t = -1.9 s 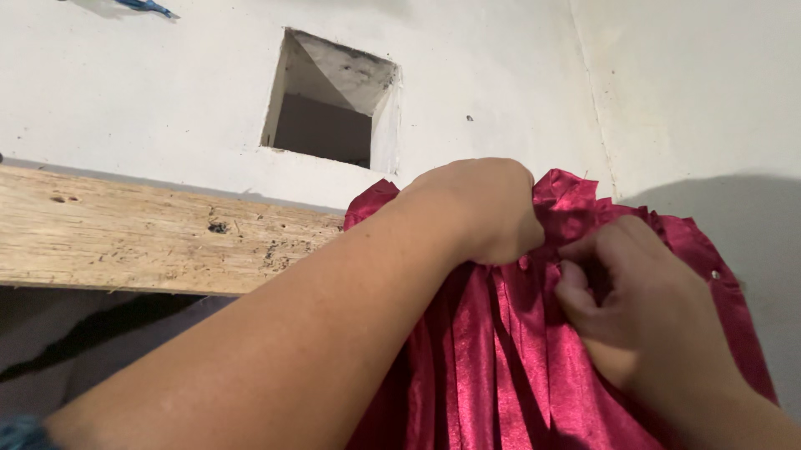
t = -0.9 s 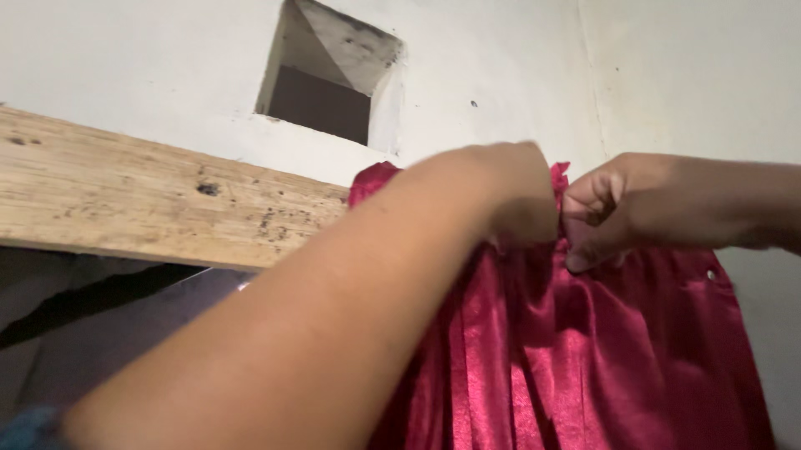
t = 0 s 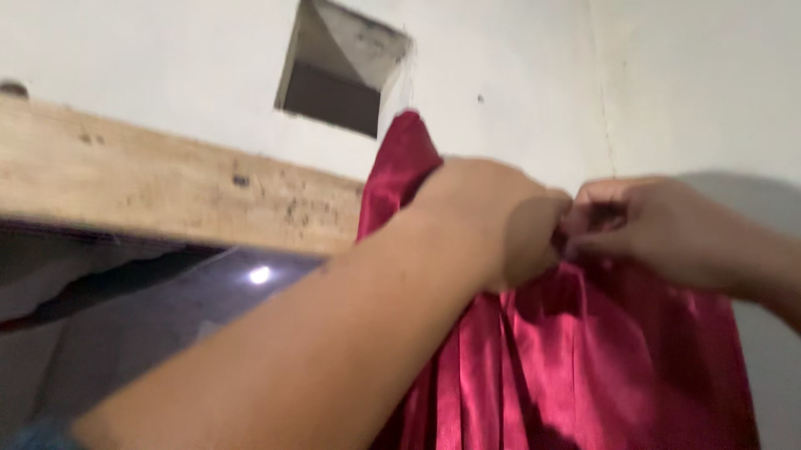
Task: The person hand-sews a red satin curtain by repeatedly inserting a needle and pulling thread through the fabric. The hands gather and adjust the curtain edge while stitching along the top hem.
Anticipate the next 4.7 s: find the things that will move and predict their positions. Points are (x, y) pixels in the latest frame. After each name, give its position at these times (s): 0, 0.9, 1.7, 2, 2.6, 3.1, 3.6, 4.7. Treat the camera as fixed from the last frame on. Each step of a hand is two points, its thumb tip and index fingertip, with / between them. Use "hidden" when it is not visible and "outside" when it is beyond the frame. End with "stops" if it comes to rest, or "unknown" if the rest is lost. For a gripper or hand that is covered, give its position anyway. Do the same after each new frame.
red satin curtain: (551, 325) (528, 324) (535, 320) (534, 320) (536, 321) (537, 320) (550, 312) (546, 318)
left hand: (544, 251)/(541, 227) (533, 228)/(533, 224) (526, 231)/(528, 225) (529, 227)/(529, 222) (530, 228)/(533, 221) (532, 232)/(531, 226) (521, 238)/(515, 247) (527, 232)/(533, 220)
right hand: (581, 245)/(585, 253) (565, 239)/(569, 231) (564, 242)/(561, 226) (562, 241)/(567, 228) (563, 246)/(576, 233) (568, 248)/(578, 235) (562, 241)/(563, 237) (562, 251)/(585, 238)

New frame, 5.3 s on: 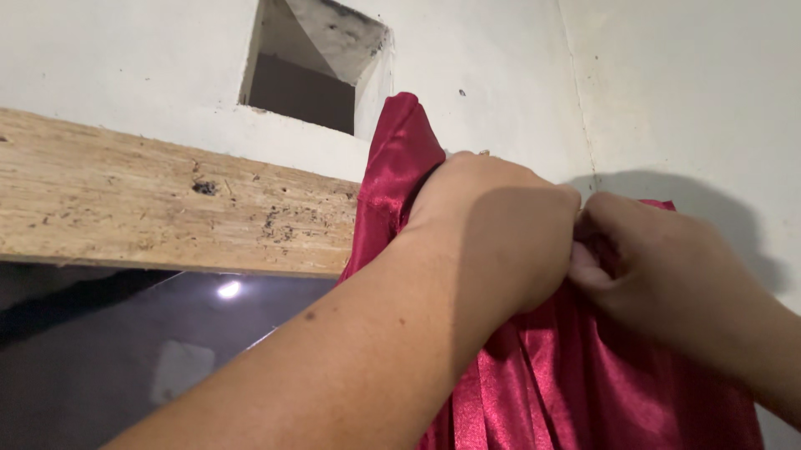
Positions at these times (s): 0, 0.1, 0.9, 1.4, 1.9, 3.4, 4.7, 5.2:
red satin curtain: (557, 337) (559, 333) (546, 336) (538, 330) (524, 325) (533, 330) (515, 318) (500, 328)
left hand: (537, 244)/(533, 240) (536, 246)/(530, 244) (511, 240)/(494, 250) (519, 235)/(491, 242) (522, 229)/(503, 235) (534, 238)/(505, 241) (520, 223)/(500, 197) (501, 208)/(503, 179)
right hand: (560, 253)/(594, 239) (561, 252)/(594, 241) (559, 254)/(565, 252) (541, 243)/(540, 236) (551, 237)/(567, 230) (573, 245)/(577, 243) (551, 250)/(554, 239) (546, 266)/(548, 247)

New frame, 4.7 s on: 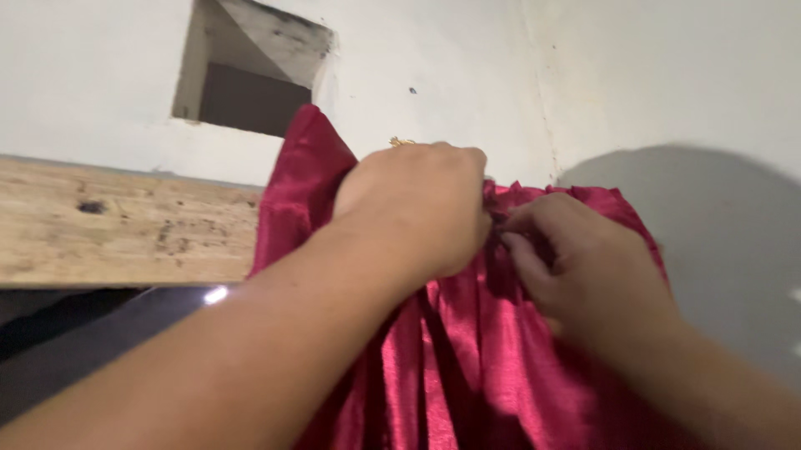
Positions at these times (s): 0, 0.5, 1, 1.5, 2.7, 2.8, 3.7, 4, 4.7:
red satin curtain: (482, 312) (468, 323) (480, 314) (476, 314) (484, 314) (488, 313) (504, 309) (508, 310) (482, 319)
left hand: (478, 220)/(460, 195) (459, 207)/(462, 178) (473, 220)/(468, 221) (474, 223)/(468, 227) (504, 225)/(516, 203) (521, 219)/(553, 200) (489, 227)/(503, 214) (482, 225)/(487, 212) (476, 232)/(461, 239)
right hand: (514, 243)/(517, 233) (509, 259)/(511, 240) (514, 236)/(519, 228) (519, 229)/(523, 235) (523, 249)/(532, 236) (532, 249)/(535, 229) (523, 234)/(524, 231) (527, 226)/(520, 224) (514, 238)/(529, 235)

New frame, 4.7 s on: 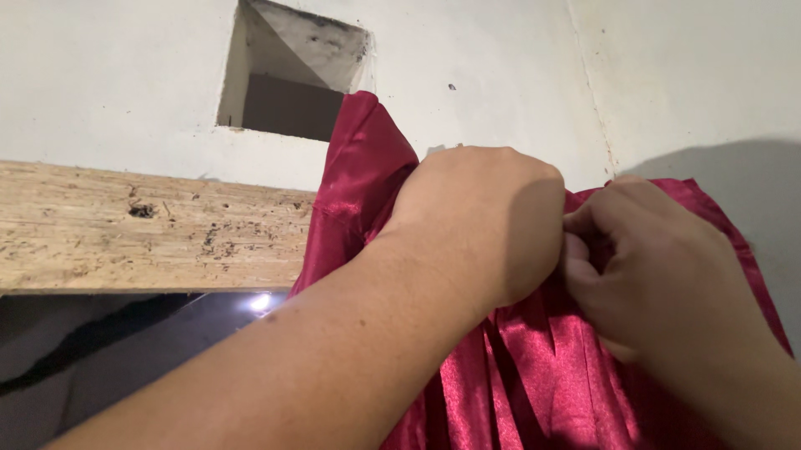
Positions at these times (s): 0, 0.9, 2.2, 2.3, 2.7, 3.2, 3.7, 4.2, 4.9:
red satin curtain: (532, 325) (550, 322) (534, 322) (531, 320) (528, 320) (524, 320) (521, 320) (541, 333) (544, 330)
left hand: (525, 232)/(507, 240) (521, 233)/(511, 237) (508, 226)/(505, 227) (509, 227)/(507, 227) (505, 230)/(505, 232) (505, 224)/(503, 227) (505, 228)/(502, 230) (504, 235)/(501, 239) (504, 248)/(497, 252)
right hand: (565, 238)/(582, 234) (566, 238)/(572, 229) (564, 241)/(560, 227) (562, 235)/(570, 213) (566, 234)/(584, 238) (563, 225)/(578, 242) (564, 230)/(580, 243) (560, 235)/(568, 236) (570, 241)/(585, 237)

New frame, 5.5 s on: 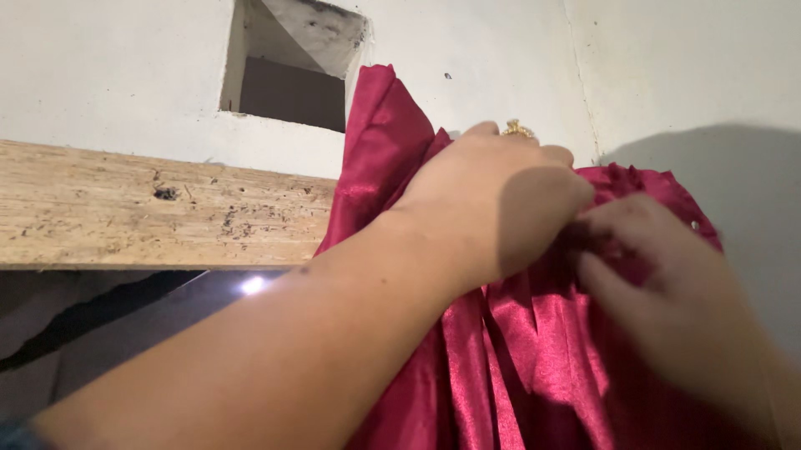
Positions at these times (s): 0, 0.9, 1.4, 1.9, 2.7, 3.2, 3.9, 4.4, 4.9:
red satin curtain: (532, 306) (535, 306) (525, 297) (515, 298) (522, 296) (532, 299) (527, 296) (529, 295) (533, 306)
left hand: (547, 210)/(554, 214) (555, 218)/(545, 223) (536, 216)/(491, 191) (533, 214)/(483, 218) (525, 214)/(490, 218) (520, 209)/(499, 220) (515, 212)/(497, 223) (524, 216)/(498, 229) (530, 229)/(541, 233)
right hand: (581, 264)/(568, 236) (574, 259)/(587, 242) (567, 229)/(573, 233) (559, 218)/(587, 231) (565, 214)/(582, 220) (563, 248)/(567, 213) (566, 246)/(563, 212) (563, 243)/(579, 220) (581, 230)/(585, 227)

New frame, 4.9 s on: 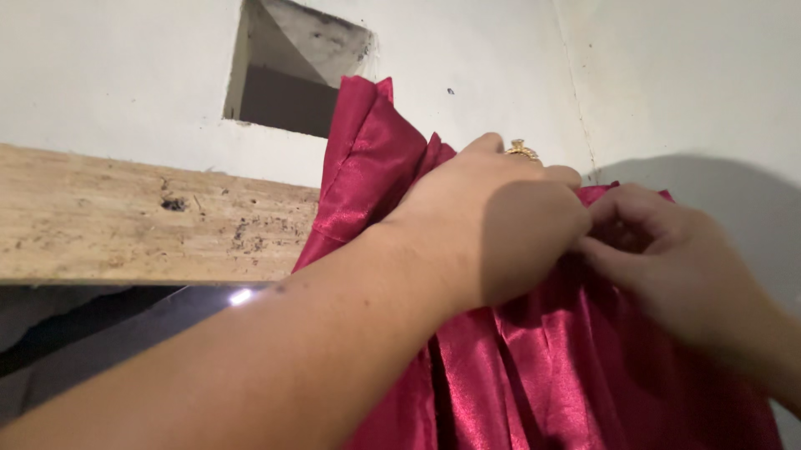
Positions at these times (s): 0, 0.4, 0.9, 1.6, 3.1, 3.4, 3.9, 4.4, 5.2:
red satin curtain: (532, 319) (538, 321) (537, 320) (519, 318) (525, 316) (532, 323) (527, 320) (517, 317) (499, 307)
left hand: (533, 239)/(543, 244) (523, 228)/(543, 234) (521, 231)/(531, 237) (517, 231)/(550, 213) (515, 234)/(515, 235) (524, 232)/(530, 232) (543, 233)/(539, 230) (552, 234)/(540, 244) (523, 238)/(498, 204)
right hand: (582, 242)/(586, 240) (568, 235)/(579, 249) (563, 248)/(561, 252) (560, 241)/(569, 235) (578, 221)/(581, 231) (566, 233)/(584, 233) (574, 296)/(569, 264) (558, 305)/(565, 253) (561, 236)/(555, 188)

